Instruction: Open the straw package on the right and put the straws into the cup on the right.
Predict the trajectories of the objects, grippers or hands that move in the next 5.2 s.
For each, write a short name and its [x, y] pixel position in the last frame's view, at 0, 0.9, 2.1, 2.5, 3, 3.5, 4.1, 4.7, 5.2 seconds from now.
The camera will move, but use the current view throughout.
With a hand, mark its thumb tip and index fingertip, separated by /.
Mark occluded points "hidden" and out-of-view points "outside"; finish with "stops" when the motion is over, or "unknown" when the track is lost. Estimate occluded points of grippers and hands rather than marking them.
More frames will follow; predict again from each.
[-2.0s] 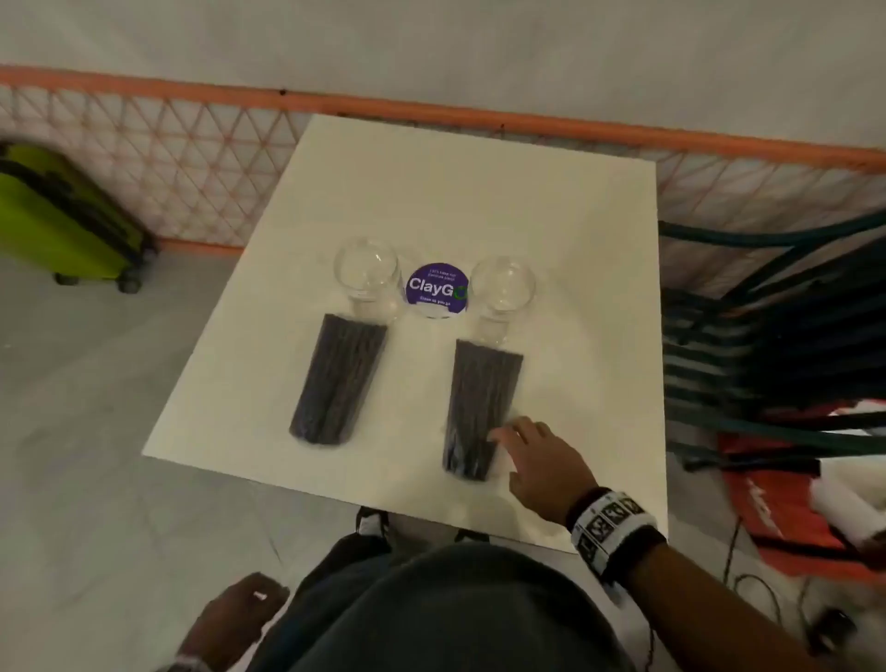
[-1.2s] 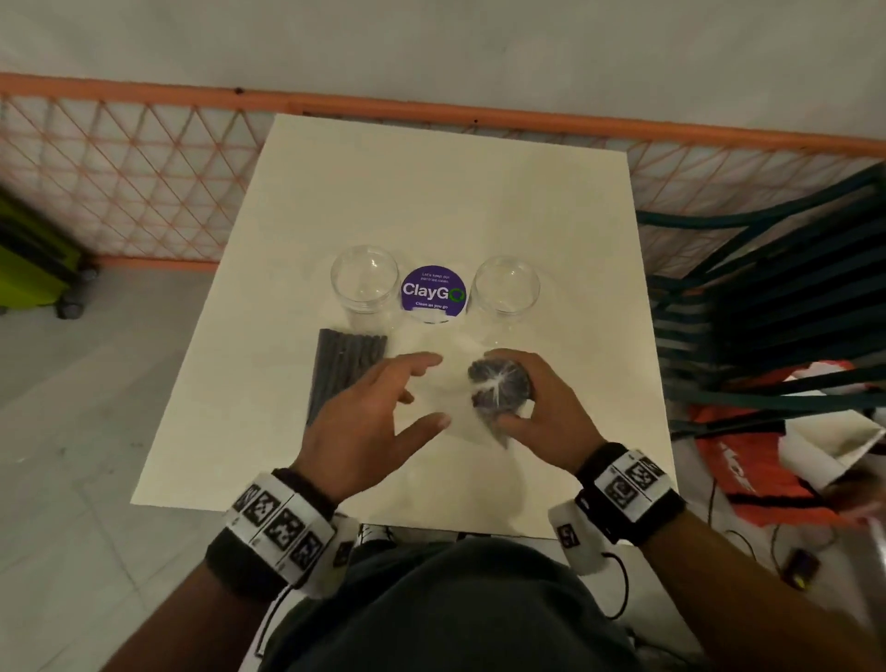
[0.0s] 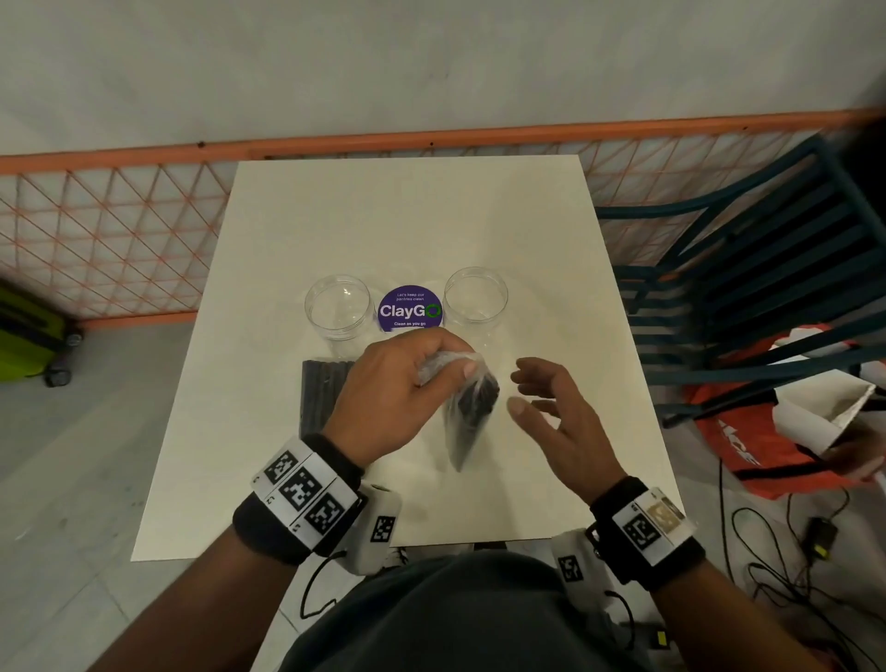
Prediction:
clear plastic straw bag: [469, 405] [478, 392] [475, 398] [475, 394] [479, 398] [474, 399] [485, 400] [472, 407] [478, 422]
left hand: [468, 360]/[472, 359] [485, 357]/[489, 361] [480, 428]/[468, 391] [488, 411]/[473, 376] [465, 416]/[469, 421] [471, 417]/[462, 376] [457, 414]/[456, 410] [479, 434]/[440, 380] [487, 434]/[470, 386]
right hand: [512, 405]/[519, 368] [456, 431]/[490, 345] [458, 444]/[478, 394] [448, 440]/[468, 401] [464, 430]/[485, 381] [457, 441]/[468, 404] [471, 431]/[492, 389] [467, 433]/[482, 390] [473, 446]/[481, 407]

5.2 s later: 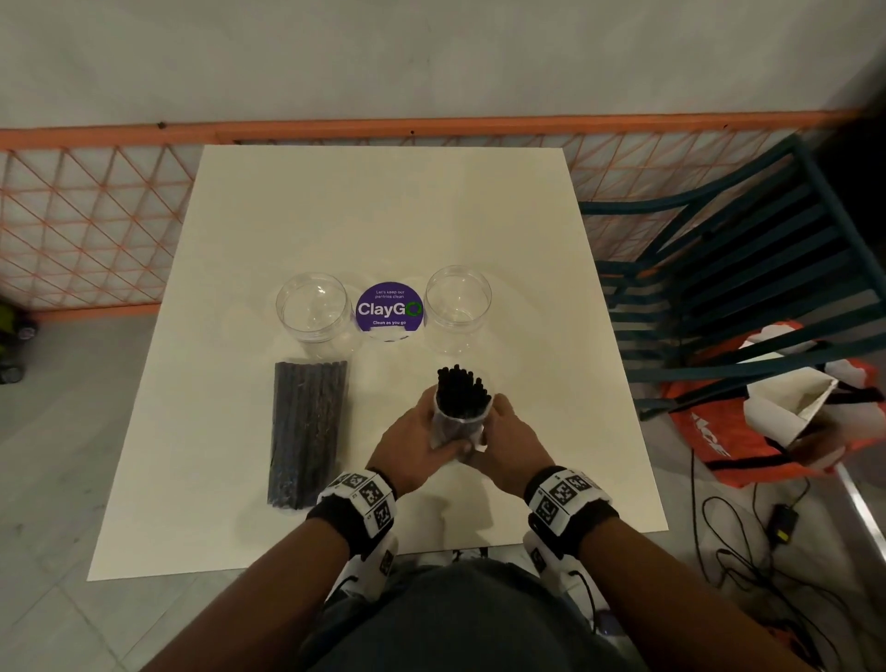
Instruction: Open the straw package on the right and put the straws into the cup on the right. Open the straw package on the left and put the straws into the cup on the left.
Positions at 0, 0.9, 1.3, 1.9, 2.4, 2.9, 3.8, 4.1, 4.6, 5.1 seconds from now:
bundle of thin black straws: [461, 405] [437, 396] [447, 388] [442, 268] [497, 220] [473, 286] [462, 286] stops
clear plastic straw bag: [460, 427] [439, 418] [439, 438] [440, 286] [515, 181] [506, 213] [595, 159] [521, 304] [484, 378] [441, 453]
bundle of thick black straws: [307, 432] [307, 432] [307, 432] [307, 432] [307, 432] [307, 432] [307, 432] [307, 432] [307, 432] [277, 436]
clear plastic straw bag: [307, 432] [307, 432] [307, 432] [307, 432] [307, 432] [307, 432] [307, 432] [307, 432] [307, 432] [277, 436]
left hand: [469, 441]/[452, 391] [461, 416]/[457, 396] [437, 338]/[436, 321] [416, 251]/[429, 259] [462, 206]/[450, 248] [410, 293]/[415, 295] [331, 532]/[328, 530] [306, 550]/[305, 549] [284, 480]/[269, 458] [309, 488]/[268, 456]
right hand: [455, 452]/[463, 411] [483, 432]/[475, 379] [449, 386]/[406, 374] [448, 259]/[452, 235] [456, 227]/[471, 220] [465, 258]/[485, 240] [599, 133]/[620, 115] [513, 340]/[530, 318] [475, 435]/[522, 454] [461, 425]/[492, 391]

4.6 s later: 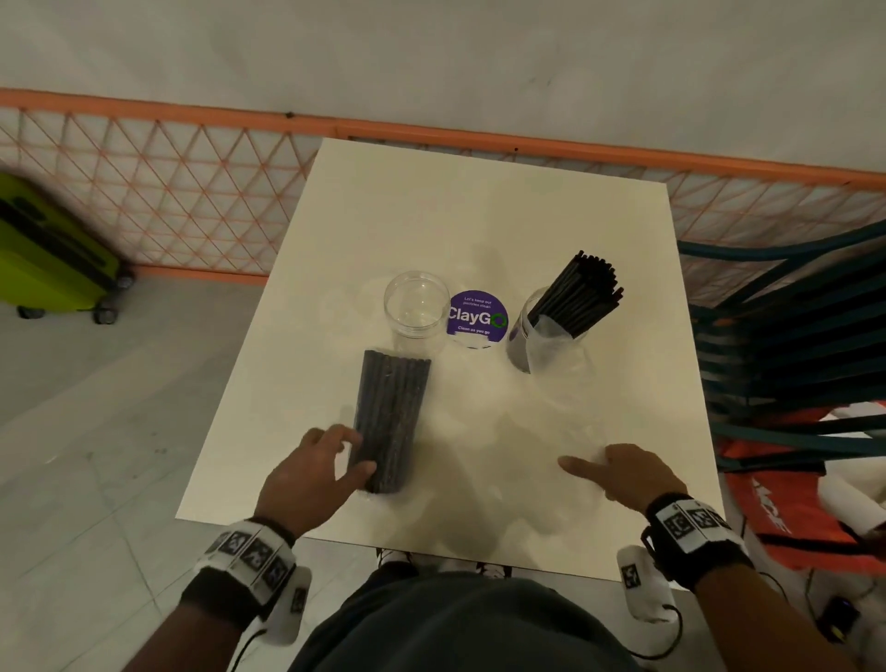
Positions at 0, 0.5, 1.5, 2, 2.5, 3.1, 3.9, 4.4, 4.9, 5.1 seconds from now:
clear plastic straw bag: [570, 402] [489, 469] stops
bundle of thick black straws: [389, 420] [368, 422] [395, 380] [374, 404] [367, 392] [379, 398] [384, 385] [389, 386] [385, 373] [382, 370]
clear plastic straw bag: [389, 420] [368, 422] [393, 383] [372, 389] [363, 377] [379, 366] [377, 360] [384, 376] stops
left hand: [372, 464]/[358, 440] [389, 475]/[349, 437] [391, 397]/[393, 404] [402, 356]/[407, 348] [404, 332]/[411, 321] [409, 313]/[425, 310] [385, 417]/[341, 302] [419, 421]/[400, 396] [423, 414]/[408, 374] [419, 416]/[399, 364]
right hand: [558, 457]/[599, 486] [551, 445]/[586, 418] [409, 415]/[428, 364] [398, 419]/[426, 360] [417, 413]/[440, 347] [371, 436]/[404, 343] [391, 404]/[409, 356] [407, 422]/[420, 386] [403, 428]/[416, 367] [411, 411]/[411, 382]

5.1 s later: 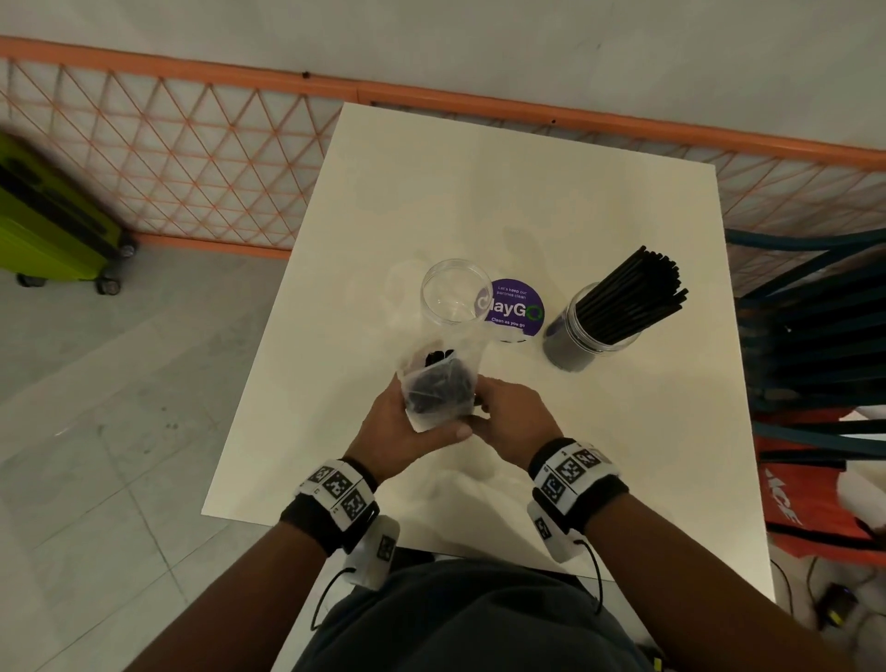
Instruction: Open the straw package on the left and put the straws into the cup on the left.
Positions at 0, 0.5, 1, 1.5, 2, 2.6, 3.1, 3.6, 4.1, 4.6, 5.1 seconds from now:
bundle of thick black straws: [440, 385] [463, 385] [459, 377] [465, 361] [438, 362] [464, 218] [499, 232] [468, 274] [465, 282] stops
clear plastic straw bag: [440, 385] [458, 406] [455, 401] [459, 380] [436, 367] [465, 229] [516, 211] [510, 214] [623, 131] [659, 386] [629, 438]
left hand: [465, 424]/[440, 365] [470, 413]/[456, 355] [450, 432]/[444, 372] [476, 422]/[454, 338] [459, 400]/[462, 348] [368, 172]/[442, 223] [421, 174]/[441, 192] [402, 337]/[405, 335] [399, 414]/[398, 411] [397, 450]/[395, 446] [420, 445]/[417, 441]
right hand: [453, 416]/[451, 383] [462, 419]/[473, 392] [424, 426]/[441, 371] [445, 368]/[440, 338] [473, 349]/[423, 316] [447, 260]/[474, 208] [458, 240]/[493, 214] [466, 252]/[496, 224] [635, 130]/[626, 110] [623, 402]/[645, 406] [644, 457]/[646, 474]

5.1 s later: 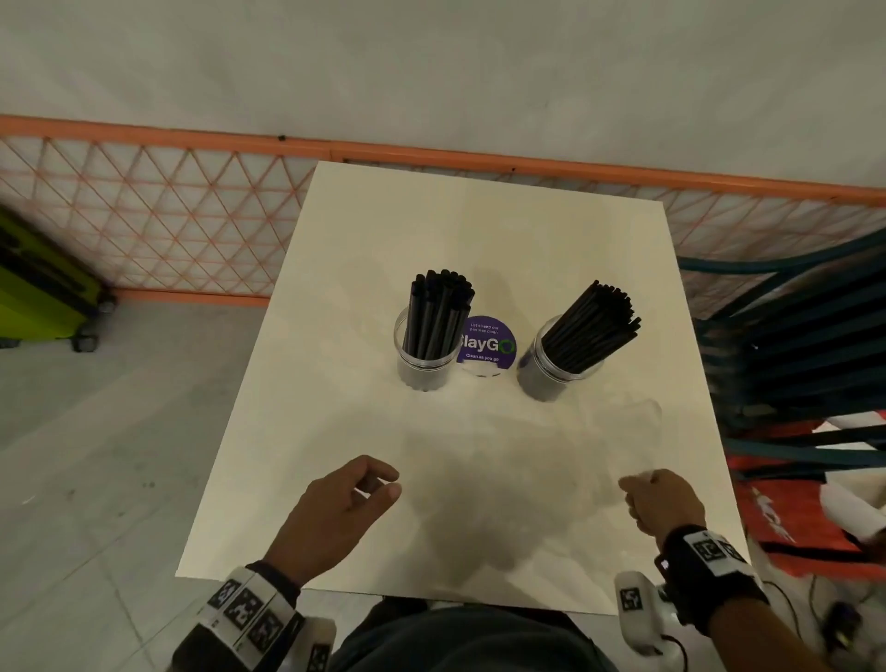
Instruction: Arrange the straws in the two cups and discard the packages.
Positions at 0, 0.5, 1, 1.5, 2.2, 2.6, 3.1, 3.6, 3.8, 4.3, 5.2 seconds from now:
bundle of thin black straws: [581, 337] [581, 337] [581, 337] [581, 337] [581, 337] [581, 337] [581, 337] [614, 320] [598, 320] [605, 314] [591, 336]
bundle of thick black straws: [435, 323] [435, 323] [440, 306] [435, 302] [448, 307] [445, 315] stops
clear plastic straw bag: [609, 464] [566, 497] stops
left hand: [397, 485]/[394, 481] [406, 440]/[395, 425] [485, 328]/[426, 289] [464, 327]/[439, 284] [486, 333]/[434, 271] [486, 339]/[418, 264] [627, 360]/[565, 287] [622, 353]/[596, 308] [601, 347]/[589, 310] [622, 339]/[594, 311] [614, 379]/[571, 319]
right hand: [621, 481]/[624, 498] [611, 461]/[646, 479] [467, 287]/[478, 246] [418, 300]/[440, 259] [465, 286]/[483, 251] [639, 243]/[633, 225] [661, 290]/[657, 276] [602, 311]/[620, 268] [585, 313]/[603, 281] [602, 292]/[619, 261] [720, 396]/[726, 375]

